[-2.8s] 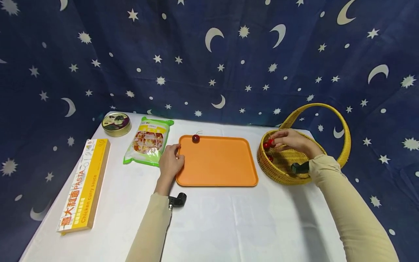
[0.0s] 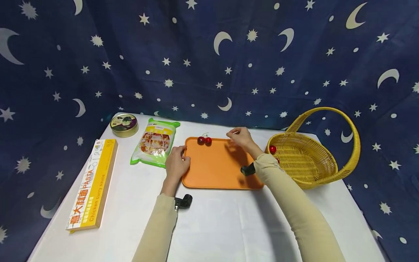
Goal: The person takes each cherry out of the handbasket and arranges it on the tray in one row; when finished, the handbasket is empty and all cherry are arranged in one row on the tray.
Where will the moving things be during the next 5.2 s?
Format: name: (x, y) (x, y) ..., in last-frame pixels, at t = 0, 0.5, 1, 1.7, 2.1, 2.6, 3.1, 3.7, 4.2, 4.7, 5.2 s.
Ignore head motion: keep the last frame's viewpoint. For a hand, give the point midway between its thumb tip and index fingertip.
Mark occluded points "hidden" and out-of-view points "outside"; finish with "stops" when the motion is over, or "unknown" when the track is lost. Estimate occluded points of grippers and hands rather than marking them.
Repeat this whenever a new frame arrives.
dark red cherry: (272, 149) (272, 149) (272, 149) (273, 150) (274, 150) (280, 148) (285, 144) (278, 137) (252, 136) (224, 139) (217, 142)
right hand: (230, 134) (267, 130) (283, 143) (274, 149) (276, 149) (281, 146) (285, 142) (278, 134) (253, 134) (224, 139) (217, 141)

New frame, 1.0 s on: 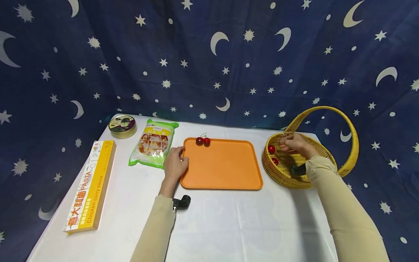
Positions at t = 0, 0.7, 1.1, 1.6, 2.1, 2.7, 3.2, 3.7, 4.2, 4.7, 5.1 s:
dark red cherry: (272, 149) (272, 150) (272, 150) (278, 148) (283, 144) (276, 137) (250, 136) (223, 139) (216, 142) stops
right hand: (282, 143) (273, 149) (274, 148) (279, 146) (284, 141) (276, 134) (251, 134) (223, 139) (216, 141) stops

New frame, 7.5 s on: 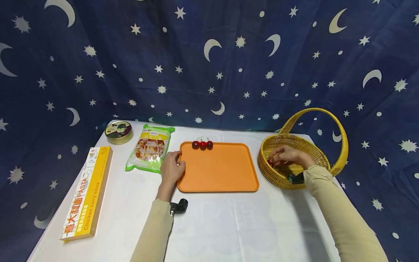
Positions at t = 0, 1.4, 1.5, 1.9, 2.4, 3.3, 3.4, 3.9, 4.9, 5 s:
red cherry: (271, 162) (273, 152) (272, 148) (260, 139) (235, 139) (219, 144) stops
right hand: (273, 160) (275, 151) (274, 147) (262, 138) (237, 138) (220, 144) (220, 144) (219, 144) (249, 130) (263, 132)

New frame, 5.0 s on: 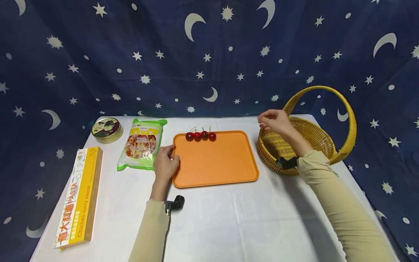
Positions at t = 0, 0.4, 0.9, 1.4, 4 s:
bright red cherry: hidden hidden hidden (269, 147) (221, 138)
right hand: (260, 119) (276, 146) unknown

